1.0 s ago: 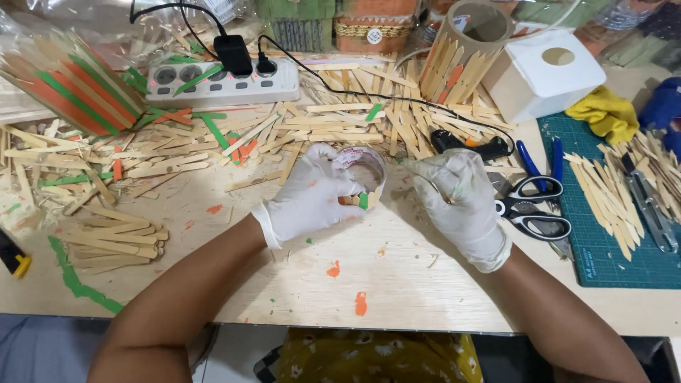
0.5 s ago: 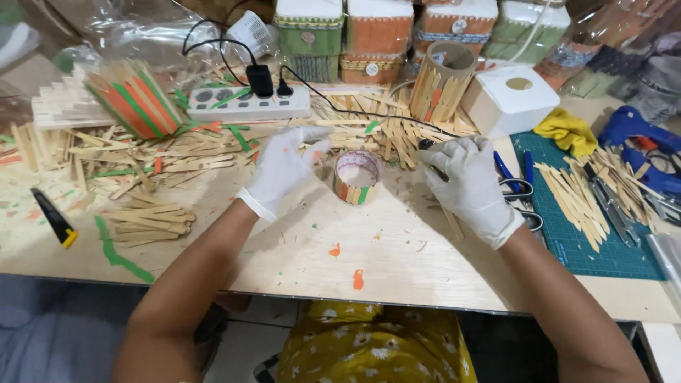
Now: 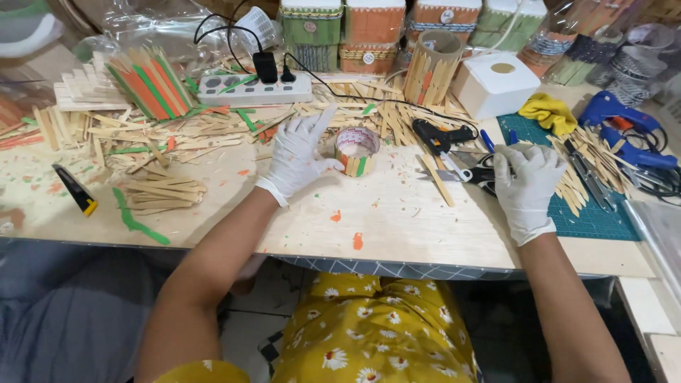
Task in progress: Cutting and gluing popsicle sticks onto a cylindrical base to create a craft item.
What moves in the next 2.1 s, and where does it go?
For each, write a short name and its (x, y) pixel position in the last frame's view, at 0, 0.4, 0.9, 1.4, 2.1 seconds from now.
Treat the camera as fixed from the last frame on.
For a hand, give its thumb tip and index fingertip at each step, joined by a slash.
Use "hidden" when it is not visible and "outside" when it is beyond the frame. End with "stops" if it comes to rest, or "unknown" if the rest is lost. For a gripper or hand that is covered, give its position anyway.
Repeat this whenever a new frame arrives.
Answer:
left hand: (346, 171)/(332, 107) (351, 178)/(343, 111) (352, 178)/(352, 122) (359, 174)/(359, 157) (363, 180)/(376, 148)
right hand: (496, 155)/(498, 149) (498, 153)/(500, 151) (508, 153)/(514, 162) (515, 147)/(516, 163) (497, 164)/(503, 179)

